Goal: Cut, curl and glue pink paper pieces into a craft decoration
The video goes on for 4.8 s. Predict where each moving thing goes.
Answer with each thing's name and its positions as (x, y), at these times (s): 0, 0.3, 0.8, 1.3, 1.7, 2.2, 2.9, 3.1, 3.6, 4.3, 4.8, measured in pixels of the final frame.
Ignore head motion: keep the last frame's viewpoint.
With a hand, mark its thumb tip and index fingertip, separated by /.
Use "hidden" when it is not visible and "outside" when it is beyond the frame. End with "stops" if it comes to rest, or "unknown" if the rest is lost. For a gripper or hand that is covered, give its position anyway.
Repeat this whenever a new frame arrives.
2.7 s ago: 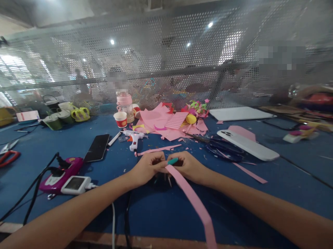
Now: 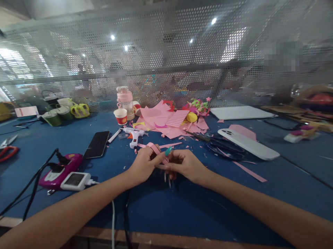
long pink paper strip: (155, 149) (154, 152) (150, 150) (149, 152) (149, 151) (148, 151) (148, 149) (148, 150) (147, 150) (152, 151) (144, 152)
left hand: (168, 152)/(164, 161) (172, 157)/(164, 165) (167, 151)/(161, 161) (168, 152)/(164, 163) (164, 153)/(159, 161) (160, 151)/(159, 159) (161, 146)/(160, 155) (162, 145)/(161, 155) (166, 146)/(164, 155) (172, 150)/(167, 160) (172, 153)/(168, 163)
right hand: (162, 168)/(165, 165) (161, 173)/(164, 171) (161, 164)/(168, 170) (162, 168)/(169, 168) (164, 159)/(169, 166) (162, 157)/(168, 165) (165, 151)/(165, 158) (165, 150)/(165, 157) (166, 150)/(165, 158) (168, 153)/(169, 165) (167, 167)/(167, 163)

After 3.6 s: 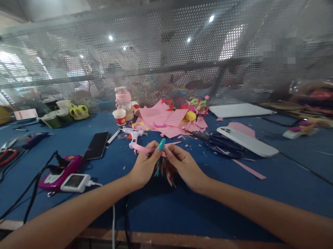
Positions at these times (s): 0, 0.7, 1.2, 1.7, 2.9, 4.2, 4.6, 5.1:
long pink paper strip: (146, 150) (150, 151) (143, 152) (141, 153) (136, 158) (150, 168) (147, 169) (139, 150)
left hand: (165, 146)/(163, 154) (170, 150)/(166, 160) (170, 153)/(166, 162) (171, 152)/(167, 161) (163, 148)/(167, 155) (169, 157)/(167, 160) (168, 153)/(167, 162) (167, 150)/(168, 159)
right hand: (164, 150)/(164, 157) (166, 152)/(168, 165) (166, 166)/(166, 162) (166, 163)/(167, 162) (167, 149)/(168, 160) (168, 145)/(169, 159) (168, 148)/(169, 158) (166, 147)/(164, 157)

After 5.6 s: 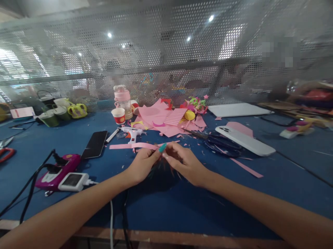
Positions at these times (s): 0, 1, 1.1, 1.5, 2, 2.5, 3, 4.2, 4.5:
long pink paper strip: (142, 145) (150, 145) (156, 140) (159, 139) (159, 144) (161, 144) (159, 132) (159, 133) (156, 139)
left hand: (165, 147)/(158, 160) (163, 149)/(160, 160) (162, 149)/(159, 159) (161, 151)/(159, 160) (162, 151)/(157, 161) (161, 150)/(160, 159) (160, 136)/(163, 144) (162, 136)/(164, 145) (161, 136)/(163, 147)
right hand: (165, 154)/(164, 155) (164, 154)/(163, 161) (165, 149)/(164, 157) (168, 142)/(167, 156) (167, 146)/(169, 155) (162, 144)/(167, 154) (162, 134)/(164, 142) (165, 135)/(165, 143) (166, 136)/(167, 143)

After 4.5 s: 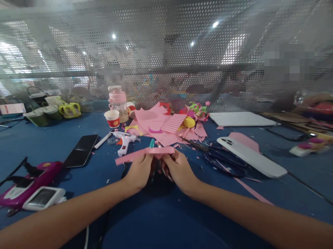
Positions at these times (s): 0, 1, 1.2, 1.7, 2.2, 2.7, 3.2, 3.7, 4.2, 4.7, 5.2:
long pink paper strip: (149, 151) (145, 168) (137, 174) (145, 148) (143, 144) (134, 139) (140, 148) (132, 145) (155, 148) (163, 160) (163, 161)
left hand: (154, 148)/(156, 161) (158, 152)/(155, 164) (158, 151)/(158, 162) (157, 151)/(158, 162) (161, 149)/(162, 144) (159, 146)/(157, 149) (159, 147)/(158, 158) (159, 147)/(158, 160) (161, 151)/(160, 164) (165, 152)/(158, 160) (164, 153)/(158, 163)
right hand: (160, 150)/(161, 157) (163, 147)/(156, 151) (158, 149)/(157, 155) (158, 149)/(161, 159) (159, 150)/(165, 158) (161, 149)/(165, 159) (166, 151)/(167, 162) (159, 153)/(161, 164) (162, 159)/(164, 167) (162, 168)/(164, 159) (162, 169)/(163, 164)

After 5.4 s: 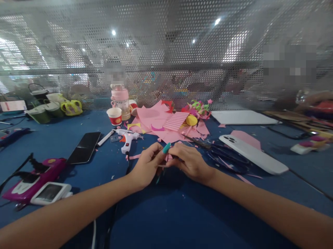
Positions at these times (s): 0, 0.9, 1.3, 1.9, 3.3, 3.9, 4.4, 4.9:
long pink paper strip: (168, 157) (166, 152) (163, 150) (161, 154) (154, 146) (159, 160) (156, 152) (156, 145)
left hand: (169, 149)/(163, 159) (169, 147)/(161, 156) (164, 145)/(160, 153) (161, 142)/(153, 148) (167, 150)/(170, 144) (165, 153)/(169, 140) (156, 145)/(155, 134) (138, 151)/(154, 142)
right hand: (168, 163)/(167, 157) (164, 154)/(168, 163) (161, 154)/(171, 165) (162, 159)/(169, 165) (160, 154)/(172, 161) (162, 154)/(166, 171) (165, 146)/(166, 160) (163, 143)/(168, 159)

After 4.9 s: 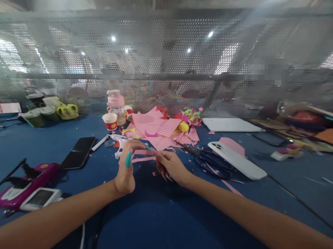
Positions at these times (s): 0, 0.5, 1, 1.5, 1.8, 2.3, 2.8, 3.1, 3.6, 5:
long pink paper strip: (147, 152) (152, 156) (156, 160) stops
left hand: (128, 159)/(145, 149) (148, 152)/(151, 155) (157, 160)/(154, 162) (157, 158)/(153, 166) (159, 162)/(152, 168) (159, 164)/(152, 168) (157, 160)/(154, 165) (154, 154)/(154, 163) (153, 153)/(150, 163) (156, 155)/(153, 167)
right hand: (153, 151)/(158, 166) (151, 154)/(159, 168) (150, 160)/(158, 171) (155, 151)/(158, 167) (154, 154)/(156, 166) stops

